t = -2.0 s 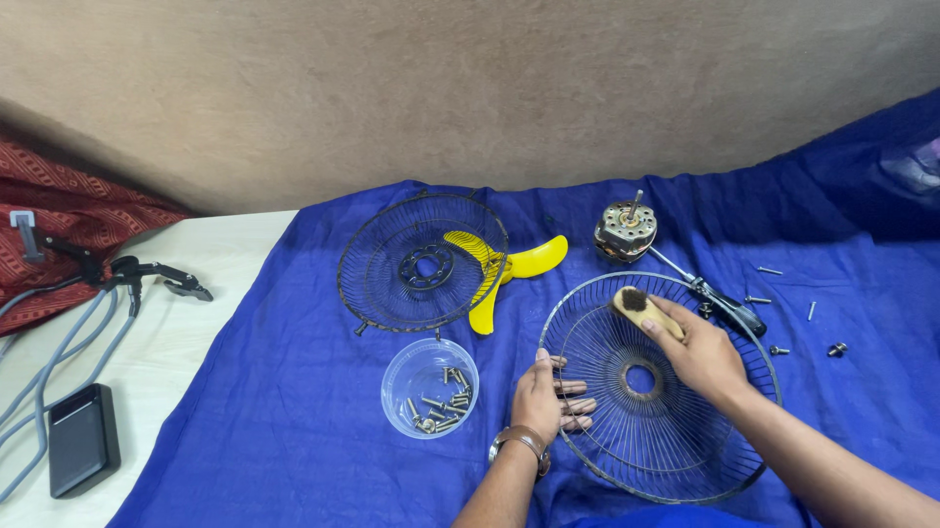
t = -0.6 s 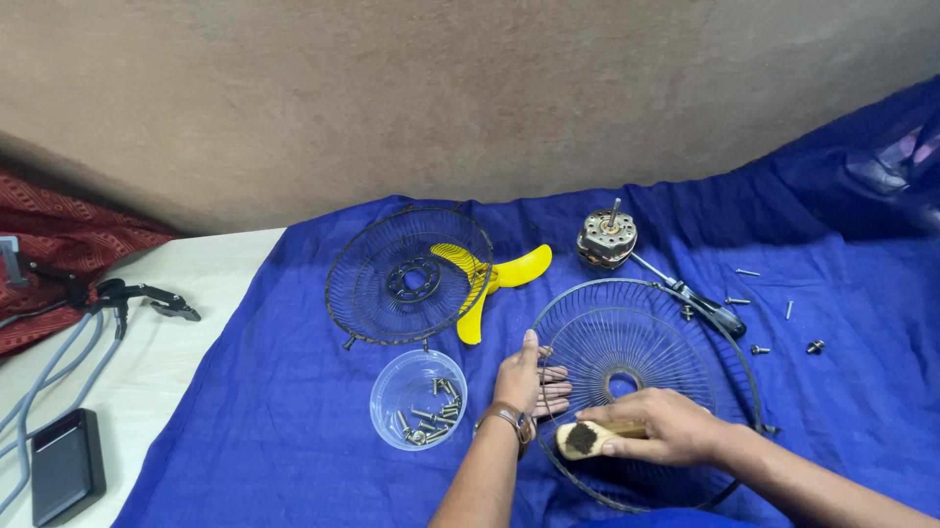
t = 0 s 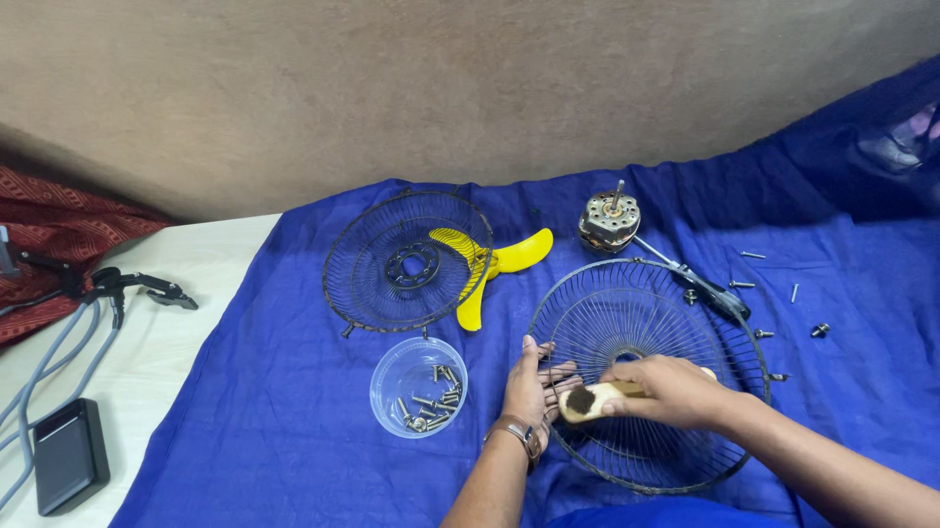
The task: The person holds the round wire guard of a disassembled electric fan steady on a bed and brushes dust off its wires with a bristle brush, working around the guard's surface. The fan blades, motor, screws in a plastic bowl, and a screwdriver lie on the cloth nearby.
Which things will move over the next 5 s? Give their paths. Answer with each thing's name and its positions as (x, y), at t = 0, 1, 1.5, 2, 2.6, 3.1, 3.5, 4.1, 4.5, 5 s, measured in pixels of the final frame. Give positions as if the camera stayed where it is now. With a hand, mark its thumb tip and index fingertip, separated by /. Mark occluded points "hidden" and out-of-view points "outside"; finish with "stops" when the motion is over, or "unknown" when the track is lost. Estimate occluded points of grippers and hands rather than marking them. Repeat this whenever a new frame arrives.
round wire fan guard with plain center ring: (646, 375) (651, 379) (639, 366) (648, 369) (647, 370) (647, 374) (647, 374) (637, 373) (632, 373) (613, 361)
wooden bristle brush: (617, 395) (589, 377) (628, 395) (632, 390) (624, 341) (637, 324) (637, 324) (641, 327) (634, 327) (643, 263)
left hand: (525, 338)/(553, 347) (531, 348)/(560, 355) (523, 350)/(544, 346) (528, 333)/(548, 346) (533, 336)/(560, 355) (533, 337)/(557, 355) (533, 338)/(556, 355) (528, 338)/(551, 354) (528, 336)/(540, 351) (506, 344)/(518, 351)
right hand: (609, 413)/(601, 387) (573, 382)/(595, 371) (605, 408)/(609, 372) (617, 406)/(624, 381) (606, 349)/(605, 327) (632, 326)/(640, 311) (633, 325)/(639, 311) (637, 352)/(632, 307) (635, 354)/(633, 308) (637, 295)/(648, 234)

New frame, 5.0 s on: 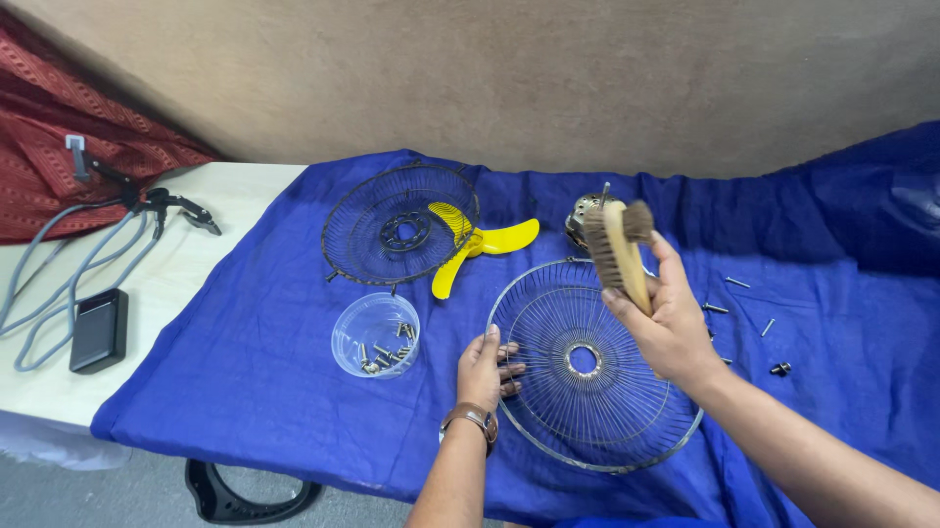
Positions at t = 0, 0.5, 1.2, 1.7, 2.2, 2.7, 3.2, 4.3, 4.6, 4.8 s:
round wire fan guard with plain center ring: (593, 365) (586, 349) (603, 262) (597, 298) (563, 361) (563, 365) (563, 361) (557, 373) stops
wooden bristle brush: (629, 271) (613, 312) (717, 258) (716, 251) (657, 281) (631, 291) (634, 291) (600, 337) stops
left hand: (493, 327)/(506, 337) (499, 314)/(511, 332) (533, 294)/(547, 252) (563, 337)/(586, 306) (551, 448)/(585, 383) (577, 404)/(547, 346) (524, 348)/(460, 342) (599, 392)/(575, 350) (601, 397)/(574, 351) (599, 403)/(575, 359)
right hand: (614, 301)/(642, 244) (589, 344)/(587, 317) (677, 254)/(675, 255) (678, 235)/(673, 242) (624, 294)/(626, 288) (613, 306)/(615, 297) (612, 305)/(617, 293) (597, 357)/(587, 312) (593, 354)/(582, 314) (574, 353)/(579, 309)

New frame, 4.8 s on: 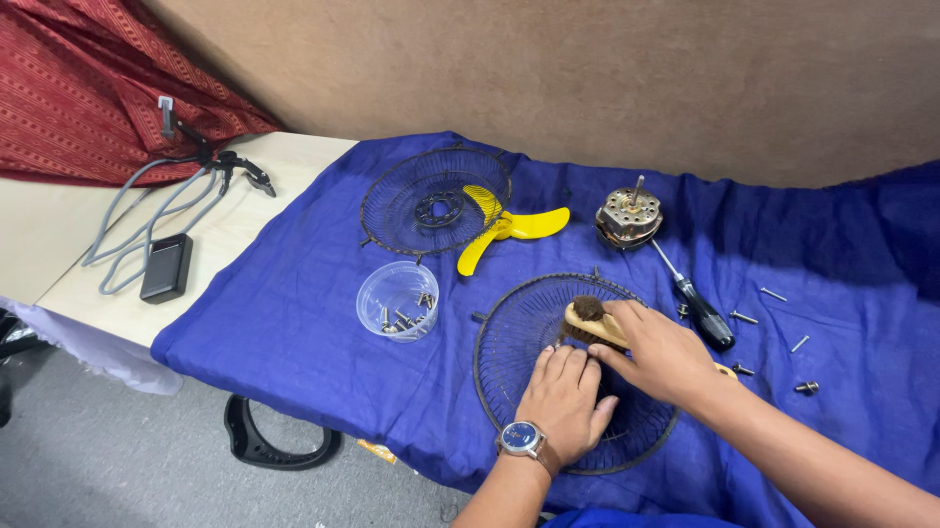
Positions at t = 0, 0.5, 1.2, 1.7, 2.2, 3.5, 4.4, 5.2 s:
round wire fan guard with plain center ring: (576, 373) (574, 374) (580, 387) (592, 404) (607, 410) (605, 404) (604, 395) (598, 392)
wooden bristle brush: (624, 336) (629, 343) (640, 354) (664, 373) (708, 335) (676, 381) (698, 320) (672, 351)
left hand: (612, 403)/(593, 356) (609, 404)/(590, 358) (612, 434)/(601, 376) (612, 466)/(622, 398) (629, 484)/(643, 410) (628, 469)/(621, 411) (611, 449)/(615, 402) (599, 389)/(587, 337)
right hand: (593, 349)/(604, 307) (589, 346)/(577, 300) (580, 353)/(591, 318) (580, 348)/(610, 326) (624, 303)/(658, 303) (593, 347)/(627, 335) (618, 286)/(650, 283) (589, 321)/(620, 318)

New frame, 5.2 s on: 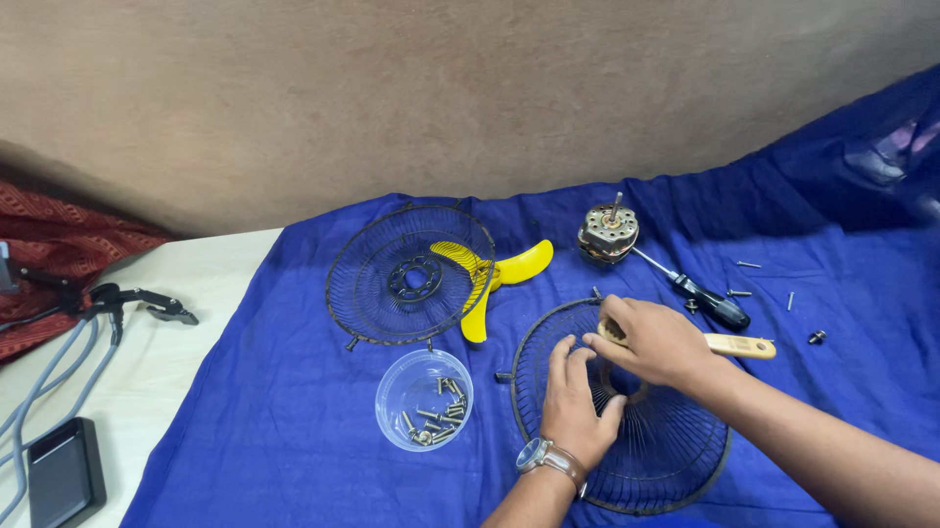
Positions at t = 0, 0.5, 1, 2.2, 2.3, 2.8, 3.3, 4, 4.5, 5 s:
round wire fan guard with plain center ring: (621, 405) (630, 410) (635, 409) (640, 425) (643, 427) (619, 420) (623, 417) (636, 419) stops
wooden bristle brush: (673, 340) (669, 348) (618, 292) (663, 343) (665, 341) (677, 345) (676, 351) (661, 328) (638, 302) (658, 317)
left hand: (620, 401)/(590, 355) (616, 409)/(531, 337) (620, 421)/(531, 351) (614, 414)/(541, 337) (614, 413)/(541, 335) (588, 375)/(552, 294) (589, 371)/(543, 336) (599, 382)/(552, 345) (606, 389)/(555, 350) (601, 378)/(552, 337)
right hand: (588, 339)/(612, 325) (588, 358)/(607, 341) (546, 305)/(563, 299) (579, 359)/(609, 339) (581, 353)/(609, 333) (589, 344)/(613, 319) (602, 349)/(613, 317) (581, 333)/(604, 314) (574, 318)/(591, 300) (584, 330)/(599, 304)

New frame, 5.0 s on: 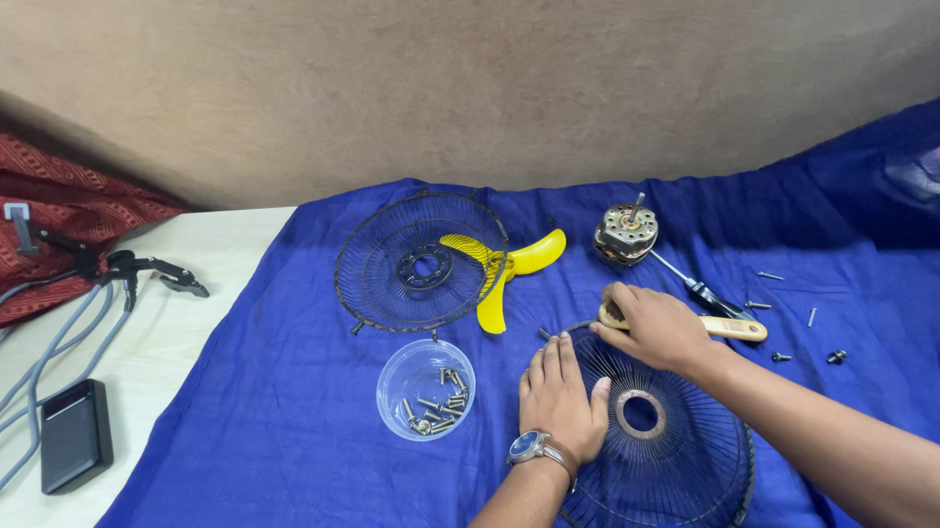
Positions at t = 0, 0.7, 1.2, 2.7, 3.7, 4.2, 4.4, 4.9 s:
wooden bristle brush: (670, 323) (669, 368) (638, 309) (662, 368) (609, 321) (644, 362) (653, 378) (586, 331)
left hand: (606, 379)/(560, 334) (560, 363)/(548, 341) (570, 370)/(556, 347) (562, 369)/(555, 348) (547, 377)/(522, 341) (543, 376)/(537, 352) (545, 377)/(539, 353) (513, 325)/(530, 351)
right hand: (592, 330)/(610, 305) (587, 389)/(600, 360) (566, 320)/(585, 311) (594, 413)/(605, 378) (550, 364)/(561, 330) (584, 418)/(598, 381) (600, 442)/(607, 400) (542, 385)/(542, 354)

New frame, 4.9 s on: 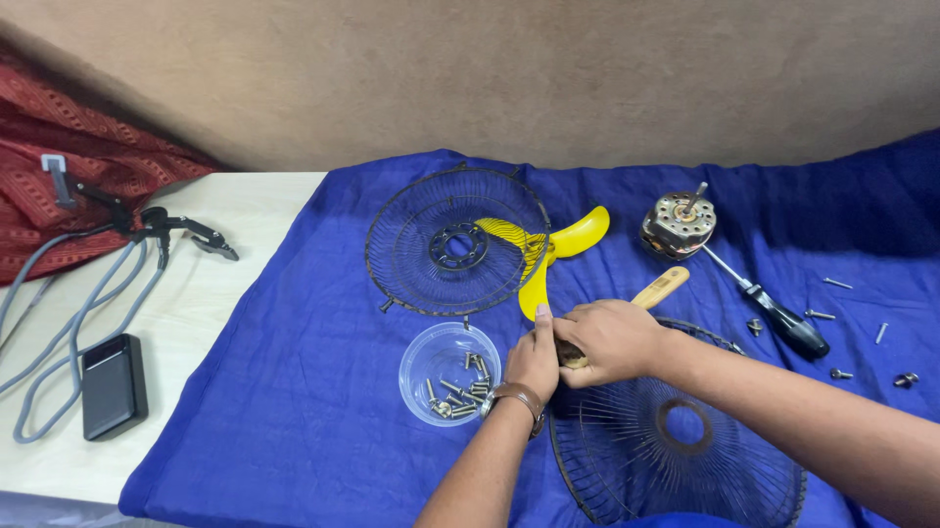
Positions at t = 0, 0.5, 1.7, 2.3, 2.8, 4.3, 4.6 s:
round wire fan guard with plain center ring: (676, 431) (674, 427) (660, 417) (659, 402) (641, 398) (634, 414) (638, 416)
wooden bristle brush: (617, 321) (617, 320) (674, 364) (696, 339) (700, 336) (703, 368) (702, 361)
left hand: (540, 308)/(554, 334) (541, 298)/(548, 337) (551, 373)/(534, 388) (544, 351)/(562, 368) (548, 294)/(552, 313) (625, 379)/(600, 333) (637, 393)/(601, 337)
right hand: (565, 372)/(568, 341) (558, 366)/(566, 335) (599, 384)/(625, 354) (623, 333)/(650, 313) (600, 347)/(633, 318) (634, 368)/(652, 330) (621, 355)/(642, 325)

